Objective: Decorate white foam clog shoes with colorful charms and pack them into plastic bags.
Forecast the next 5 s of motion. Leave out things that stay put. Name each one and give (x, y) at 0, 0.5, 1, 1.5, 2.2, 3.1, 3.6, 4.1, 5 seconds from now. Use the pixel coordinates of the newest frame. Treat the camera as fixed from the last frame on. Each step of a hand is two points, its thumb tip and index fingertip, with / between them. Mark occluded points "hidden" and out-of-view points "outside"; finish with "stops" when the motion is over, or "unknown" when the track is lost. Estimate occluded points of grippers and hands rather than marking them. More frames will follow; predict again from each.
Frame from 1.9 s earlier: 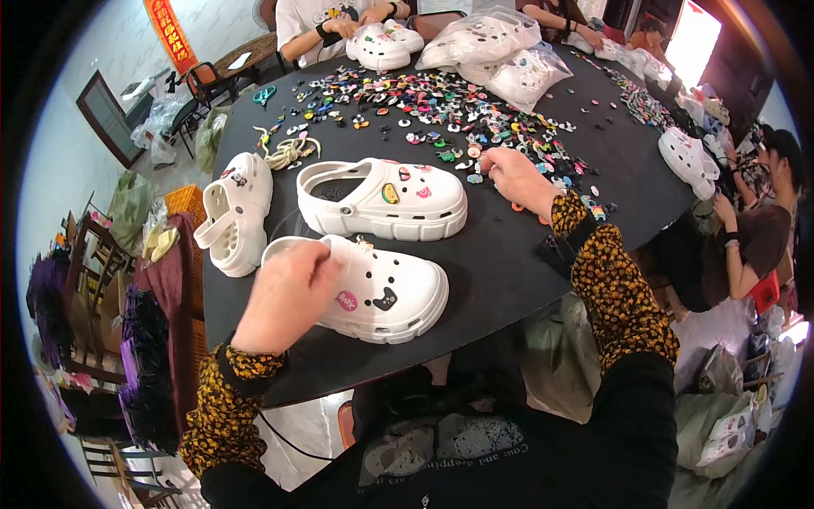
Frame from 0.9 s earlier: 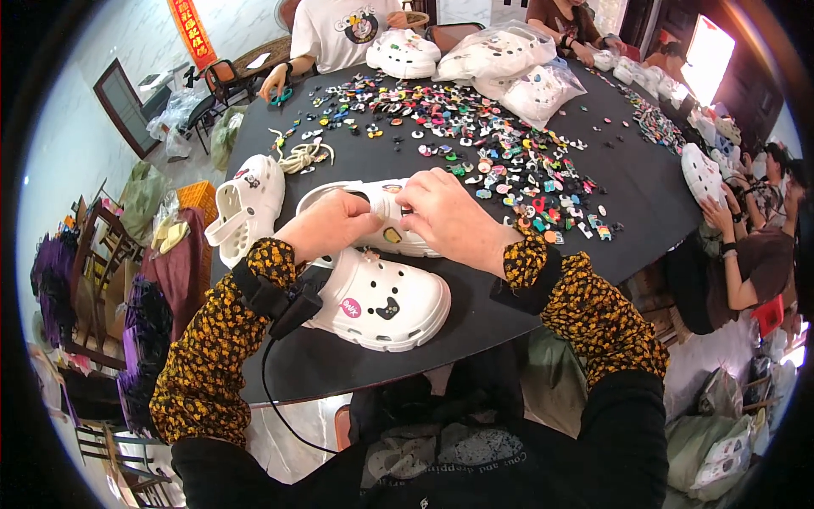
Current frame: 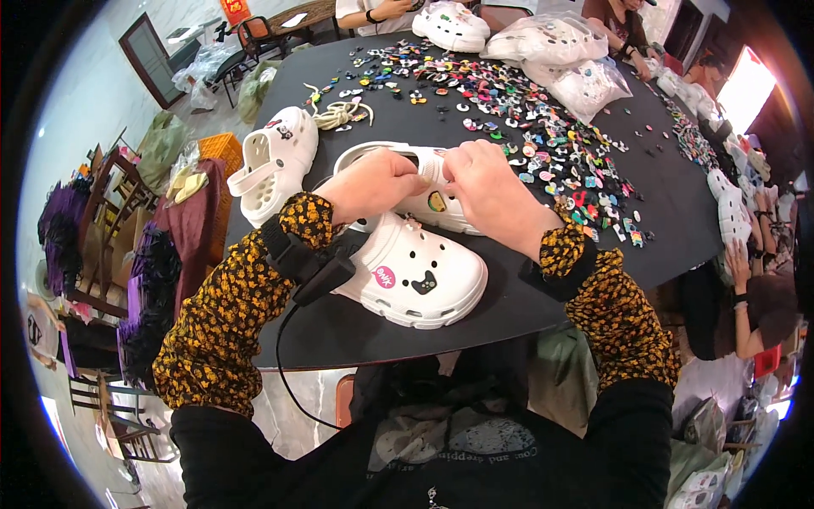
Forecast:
left hand: (421, 186)/(413, 196) (420, 188)/(398, 206) (418, 193)/(398, 209) (420, 196)/(397, 211) (421, 187)/(401, 203) (416, 182)/(403, 192) (415, 179)/(406, 191) (417, 175)/(409, 190) (349, 134)/(356, 129)
right hand: (453, 184)/(454, 174) (499, 170)/(502, 165) (479, 173)/(472, 161) (478, 183)/(477, 171) (492, 182)/(490, 170) (443, 198)/(440, 178) (438, 212)/(440, 201) (453, 211)/(451, 202) (566, 151)/(565, 141)

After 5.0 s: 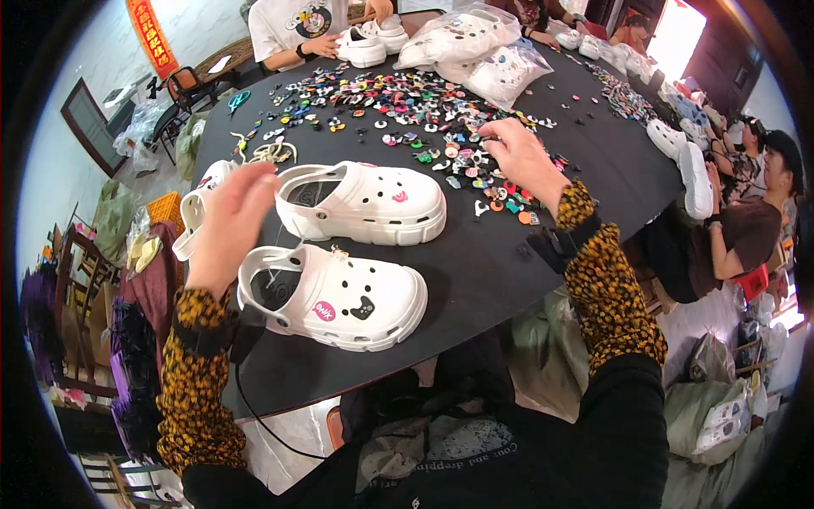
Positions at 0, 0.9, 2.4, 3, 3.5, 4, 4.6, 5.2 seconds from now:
right hand: (491, 144)/(488, 134) (474, 272)/(469, 262) (475, 275)/(470, 267) (475, 276)/(470, 267) (474, 274)/(470, 267) (481, 270)/(475, 262) (523, 208)/(519, 203) (514, 196)/(508, 192)

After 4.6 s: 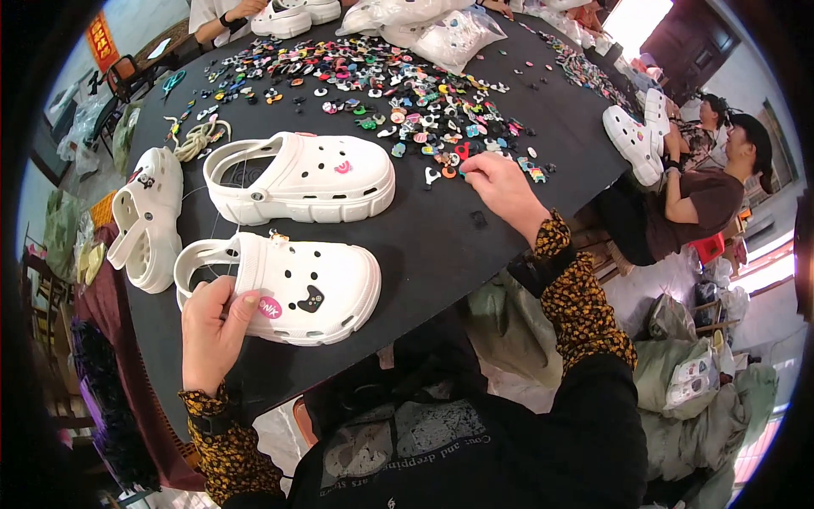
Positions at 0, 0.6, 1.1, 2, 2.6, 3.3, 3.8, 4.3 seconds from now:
brown cartoon figure charm: hidden hidden hidden (317, 248) (314, 252) (313, 255) (307, 261) (307, 266)
left hand: (252, 293)/(240, 302) (255, 294)/(243, 301) (255, 294)/(244, 302) (262, 295)/(248, 306) (265, 295)/(250, 305) (266, 296)/(248, 309) (267, 303)/(256, 303) (269, 310)/(258, 309)
right hand: (472, 174)/(468, 169) (462, 162)/(454, 158) (449, 152)/(449, 147) (339, 245)/(335, 235) (340, 248)/(328, 243) (343, 258)/(330, 251) (359, 277)/(325, 261) (352, 288)/(325, 265)

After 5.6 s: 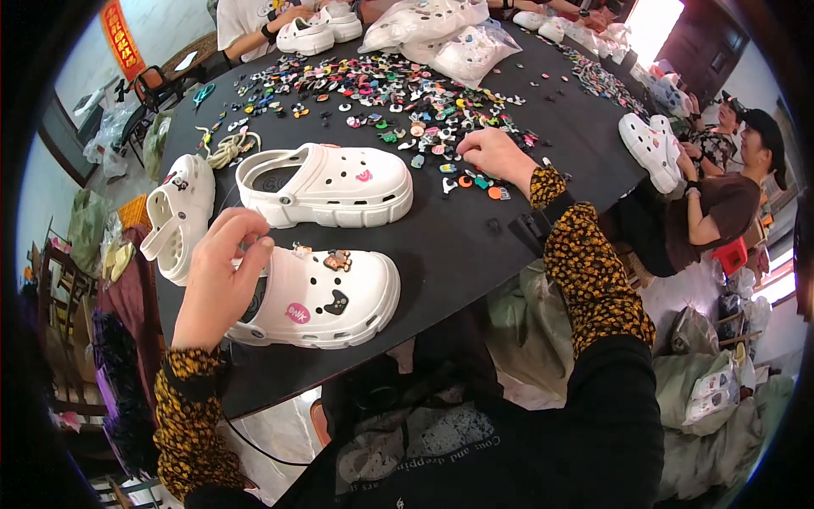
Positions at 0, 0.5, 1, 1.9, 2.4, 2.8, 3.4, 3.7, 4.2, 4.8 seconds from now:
white clog with pink rainbow charm: (326, 186) (326, 186) (324, 189) (319, 197) (319, 203) (315, 202) (316, 199) (315, 201) (318, 200) (299, 218)
small pale charm: hidden hidden (436, 141) (351, 167) (336, 169) (331, 171) hidden hidden hidden hidden
left hand: (260, 242)/(258, 231) (279, 228)/(281, 195) (285, 213)/(285, 180) (301, 220)/(291, 216) (315, 179)/(303, 198) (315, 175)/(308, 192) (315, 174)/(310, 192) (318, 181)/(314, 193) (312, 184)/(303, 200) (192, 204)/(207, 198)
right hand: (465, 154)/(460, 152) (438, 151)/(435, 148) (442, 143)/(438, 142) (360, 162)/(358, 161) (346, 173)/(344, 166) (342, 176)/(342, 168) (365, 196)/(336, 170) (363, 203)/(339, 173) (370, 205)/(340, 175) (328, 188)/(300, 177)

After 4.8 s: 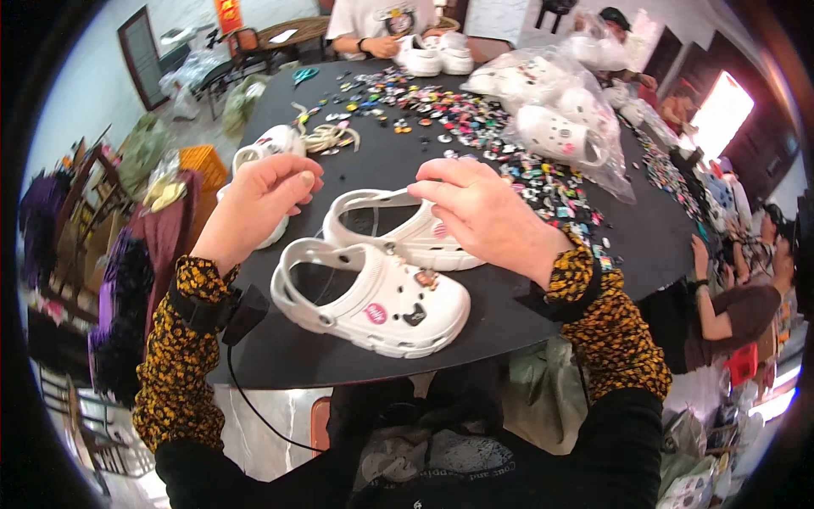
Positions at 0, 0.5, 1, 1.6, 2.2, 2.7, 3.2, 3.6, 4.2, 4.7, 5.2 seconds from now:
white clog with game controller charm: (375, 298) (375, 298) (368, 305) (509, 276) (673, 213) (682, 186) stops
white clog with pink rainbow charm: (407, 230) (395, 227) (370, 218) (536, 192) (706, 209) (696, 215) stops
clear plastic bag: (566, 143) (566, 143) (566, 143) (566, 143) (566, 143) (559, 131) (557, 142) (554, 136) (555, 84) (442, 67) (401, 272)
left hand: (305, 177)/(318, 177) (256, 225)/(269, 223) (259, 235)/(272, 239) (260, 242)/(271, 248) (256, 243)/(265, 251) (250, 248)/(260, 253) (257, 249)/(267, 252) (257, 253)/(266, 256) (260, 252)/(270, 258) (242, 239)/(256, 225) (267, 293)/(265, 253)
right hand: (441, 213)/(421, 195) (423, 224)/(427, 213) (377, 270)/(355, 268) (544, 265)/(542, 244) (667, 195)/(669, 184) (589, 170)/(592, 160) (581, 158)/(581, 157) (581, 145)/(582, 149) (594, 89)/(595, 92) (546, 43)/(548, 44) (485, 184)/(470, 167)

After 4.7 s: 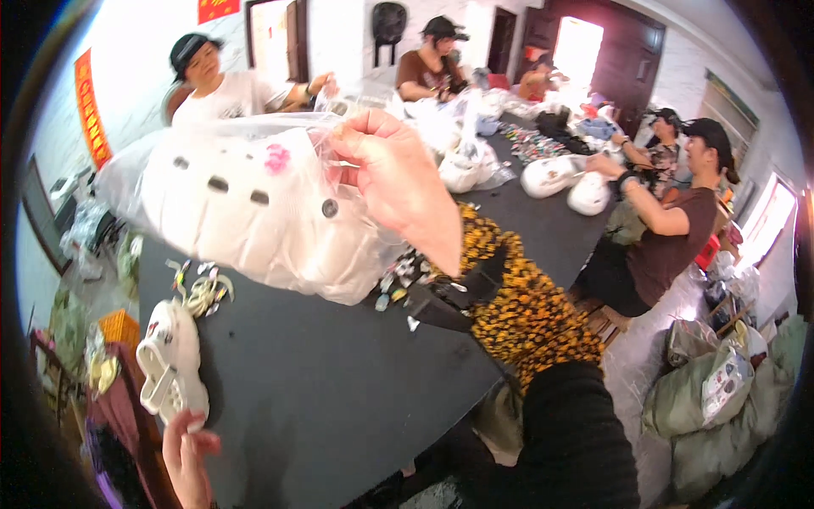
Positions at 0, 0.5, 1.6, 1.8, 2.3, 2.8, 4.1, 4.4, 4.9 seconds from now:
clear plastic bag: (261, 204) (311, 413) (300, 406) (302, 404) (302, 410) (308, 404) (285, 415) (293, 408) (300, 407)
white clog with pink and silver charms: hidden (315, 447) (319, 441) (319, 441) (319, 441) (319, 441) (411, 370) (451, 311) (452, 272)
white clog with pink and red charms: hidden (298, 362) (300, 356) (300, 356) (300, 356) (283, 363) (369, 306) (428, 249) (466, 227)
left hand: (181, 430)/(185, 410) (223, 466)/(206, 429) (227, 458)/(237, 460) (229, 463)/(238, 466) (224, 467)/(234, 473) (239, 470)/(244, 474) (199, 457)/(205, 465) (200, 450)/(204, 457) (185, 426)/(175, 412)
right hand: (337, 139)/(340, 137) (333, 323)/(313, 315) (371, 357)/(356, 353) (386, 347)/(387, 341) (350, 357)/(338, 343) (317, 339)/(317, 331) (442, 305)/(431, 297) (487, 263)/(481, 247) (498, 231)/(501, 223)

